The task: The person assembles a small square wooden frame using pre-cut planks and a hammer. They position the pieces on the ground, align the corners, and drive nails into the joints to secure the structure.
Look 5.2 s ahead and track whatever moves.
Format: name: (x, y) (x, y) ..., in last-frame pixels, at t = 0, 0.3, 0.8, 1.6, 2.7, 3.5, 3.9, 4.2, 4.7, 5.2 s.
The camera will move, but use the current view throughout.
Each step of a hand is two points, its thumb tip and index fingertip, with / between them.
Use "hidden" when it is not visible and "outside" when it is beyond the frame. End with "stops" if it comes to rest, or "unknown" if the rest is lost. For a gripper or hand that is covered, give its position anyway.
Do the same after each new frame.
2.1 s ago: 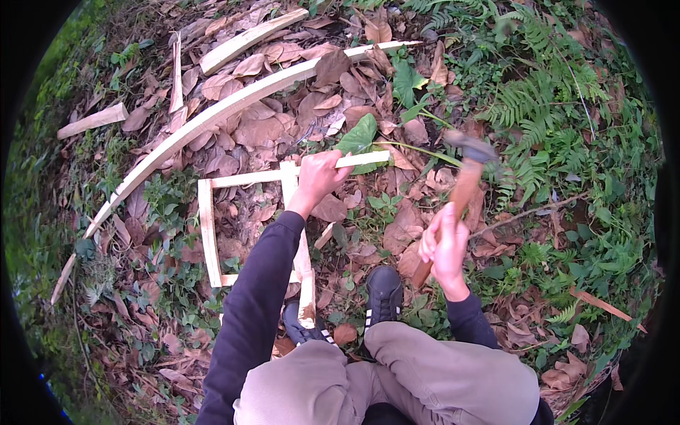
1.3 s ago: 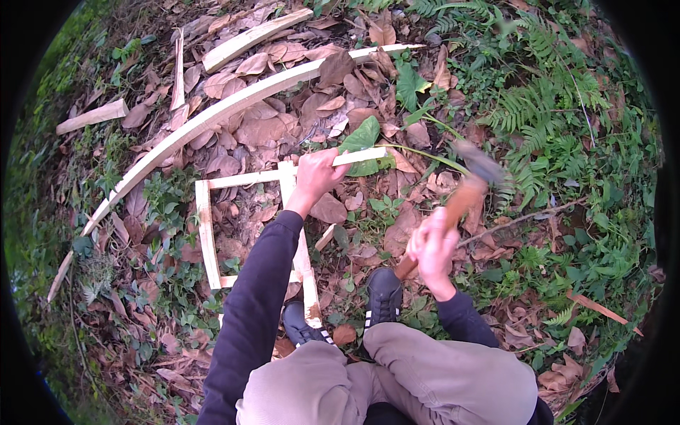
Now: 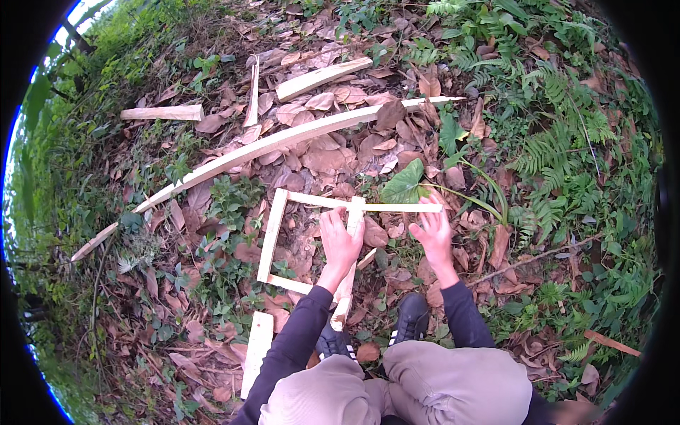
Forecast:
claw hammer with wooden handle: hidden hidden hidden (424, 223) (438, 248) (448, 230) (432, 204) (428, 192) (469, 175) (423, 187)
left hand: (363, 221)/(345, 207) (355, 226)/(346, 215) (358, 227)/(348, 216) (358, 226)/(348, 215) (352, 200)/(350, 174) (392, 177)/(381, 189) (389, 181)/(376, 193) stops
right hand: (410, 221)/(427, 199) (399, 192)/(404, 208) (376, 186)/(374, 199) (366, 188)/(371, 202) (432, 235)/(440, 235) (442, 252)/(459, 238) (446, 224)/(451, 214) (442, 211)/(451, 199) (453, 206)/(463, 198) (440, 207)/(447, 194)

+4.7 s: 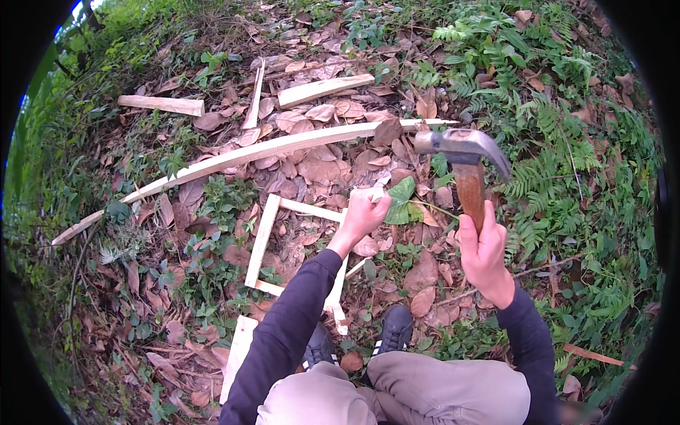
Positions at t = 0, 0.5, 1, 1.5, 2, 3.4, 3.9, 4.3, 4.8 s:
claw hammer with wooden handle: (471, 191) (427, 200) (459, 185) (428, 183) (427, 201) (418, 196) (462, 166) (447, 193) (427, 246)
left hand: (388, 193)/(380, 202) (385, 191)/(376, 200) (385, 189)/(376, 200) (378, 188)/(370, 199) (381, 191)/(372, 202) (377, 187)/(367, 199) (372, 188)/(362, 200) (378, 191)/(363, 201) (372, 188)/(362, 203)
right hand: (453, 220)/(461, 213) (439, 220)/(446, 209) (444, 213)/(450, 205) (441, 205)/(450, 193) (438, 217)/(447, 211) (431, 212)/(443, 204) (444, 197)/(454, 193) (440, 215)/(442, 218) (425, 257)/(432, 259)

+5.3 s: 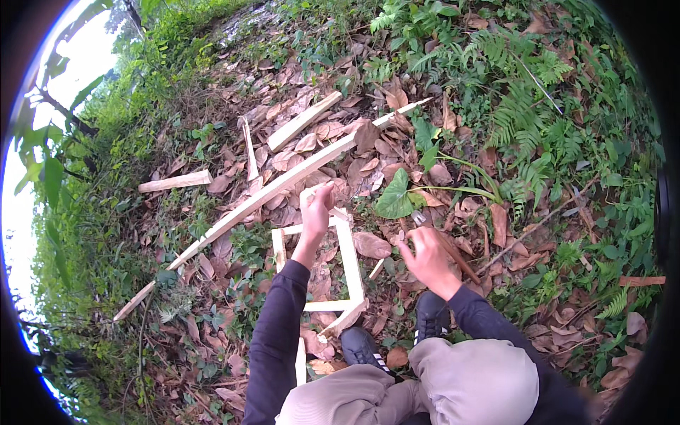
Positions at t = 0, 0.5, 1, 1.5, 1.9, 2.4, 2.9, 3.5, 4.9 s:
claw hammer with wooden handle: (450, 250) (450, 250) (450, 250) (450, 250) (450, 250) (450, 250) (450, 250) (450, 250) (426, 243)
square wooden frame with legs: (319, 266) (294, 258) (307, 250) (325, 242) (326, 221) (328, 232) stops
left hand: (330, 181)/(329, 201) (241, 207)/(252, 219) (255, 218)/(258, 239) (289, 222)/(282, 199) (275, 300)/(315, 288) (279, 277)/(295, 285) (369, 252)/(364, 249) (370, 236)/(367, 236) (392, 223)/(379, 233)
right hand: (402, 243)/(412, 238) (317, 238)/(324, 240) (328, 233)/(337, 233) (355, 225)/(356, 236) (360, 242)/(354, 242) (385, 250)/(387, 240) (396, 254)/(395, 243) (395, 244)/(391, 236) (433, 252)/(441, 240)

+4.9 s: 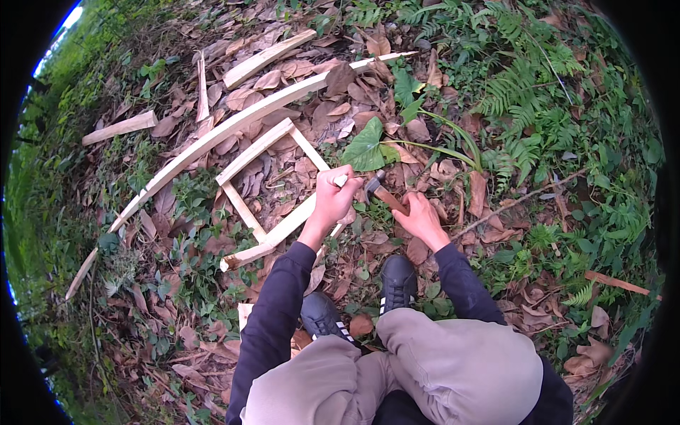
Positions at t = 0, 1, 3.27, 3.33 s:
claw hammer with wooden handle: (392, 202) (428, 191) (444, 76) (467, 74)
square wooden frame with legs: (282, 185) (277, 182) (270, 186) (267, 191)
left hand: (358, 177)/(343, 189) (365, 171)/(363, 177) (349, 162)/(342, 174) (343, 166)/(336, 177)
right hand: (397, 212)/(405, 200) (417, 204)/(427, 186) (411, 154)/(415, 146) (450, 121)/(440, 122)

